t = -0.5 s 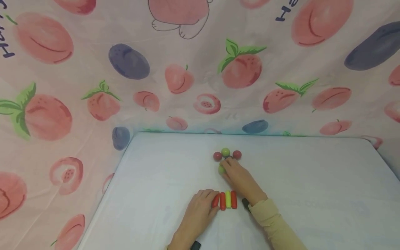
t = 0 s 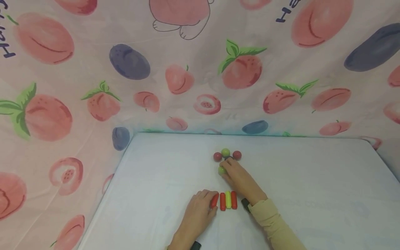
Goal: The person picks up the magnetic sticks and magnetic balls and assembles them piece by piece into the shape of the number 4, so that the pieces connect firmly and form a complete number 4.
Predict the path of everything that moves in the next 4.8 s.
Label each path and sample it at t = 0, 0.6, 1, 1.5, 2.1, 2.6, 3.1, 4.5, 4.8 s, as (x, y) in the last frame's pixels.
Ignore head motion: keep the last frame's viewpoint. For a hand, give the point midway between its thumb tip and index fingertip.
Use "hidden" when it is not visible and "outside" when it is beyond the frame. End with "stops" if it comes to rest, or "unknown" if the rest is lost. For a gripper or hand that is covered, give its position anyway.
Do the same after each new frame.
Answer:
red magnetic stick: (214, 200) (214, 200) (214, 198) (213, 195) (214, 193) (214, 190) (216, 187) (220, 185) (220, 185)
green magnetic ball: (223, 169) (223, 172) (225, 173) (227, 173) (228, 173) (228, 174) (229, 176) (231, 180) (231, 181)
left hand: (219, 200) (216, 199) (214, 198) (214, 196) (216, 193) (215, 191) (217, 188) stops
right hand: (222, 171) (224, 174) (225, 175) (226, 174) (227, 175) (227, 176) (228, 178) (229, 181) (229, 182)

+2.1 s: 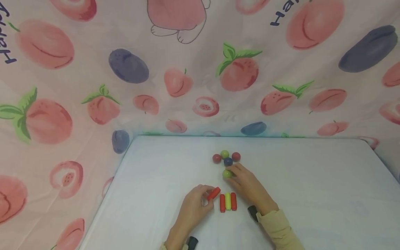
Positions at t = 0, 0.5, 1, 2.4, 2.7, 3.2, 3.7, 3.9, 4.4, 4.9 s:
red magnetic stick: (214, 194) (214, 191) (216, 188) (219, 186) stops
green magnetic ball: (227, 174) (227, 175) (228, 177) (230, 181) stops
left hand: (215, 194) (215, 192) (216, 189) (217, 187) (217, 187) (218, 185) (216, 182) (216, 181) (214, 173) (217, 166)
right hand: (226, 176) (226, 177) (227, 179) (228, 182) stops

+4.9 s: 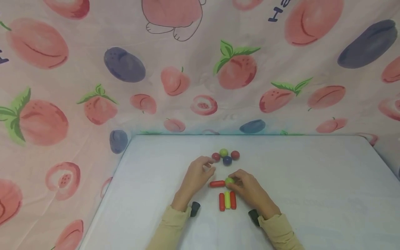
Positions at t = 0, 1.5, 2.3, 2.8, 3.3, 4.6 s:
red magnetic ball: (216, 157) (216, 157) (216, 159) (214, 160) (212, 162) (204, 172)
left hand: (216, 165) (218, 155) (217, 157) (216, 158) (214, 161) (206, 171)

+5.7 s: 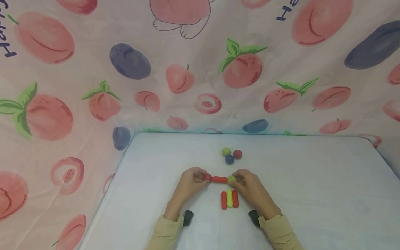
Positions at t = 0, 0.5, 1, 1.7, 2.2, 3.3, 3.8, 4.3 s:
right hand: (231, 180) (231, 180) (231, 180) (230, 180) (231, 179) (233, 191) (234, 199) (233, 200)

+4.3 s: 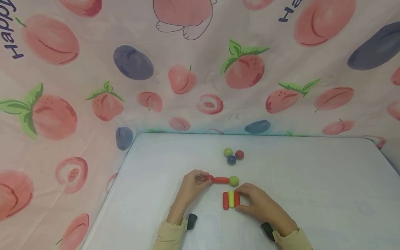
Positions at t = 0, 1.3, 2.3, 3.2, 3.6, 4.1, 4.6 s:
red magnetic stick: (221, 181) (227, 183) stops
green magnetic ball: (234, 181) (239, 183) (241, 185) hidden hidden hidden hidden
red magnetic ball: (209, 179) (214, 182) (216, 184) stops
red magnetic stick: (237, 199) (238, 196) (231, 184) (224, 177) (221, 174) stops
left hand: (211, 178) (216, 181) (218, 183) stops
right hand: (235, 200) (236, 198) (230, 186) (223, 179) (221, 176) (221, 174) (219, 172)

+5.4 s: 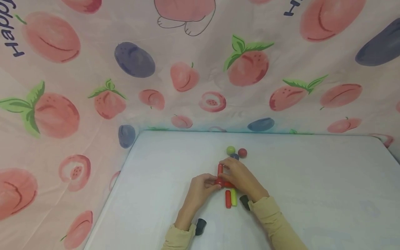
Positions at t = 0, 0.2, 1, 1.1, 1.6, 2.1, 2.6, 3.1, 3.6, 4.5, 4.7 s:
right hand: (220, 170) (220, 170) (224, 172) (225, 172) (226, 180) (228, 187) (230, 194) (230, 197) (233, 202) (235, 198) (236, 195)

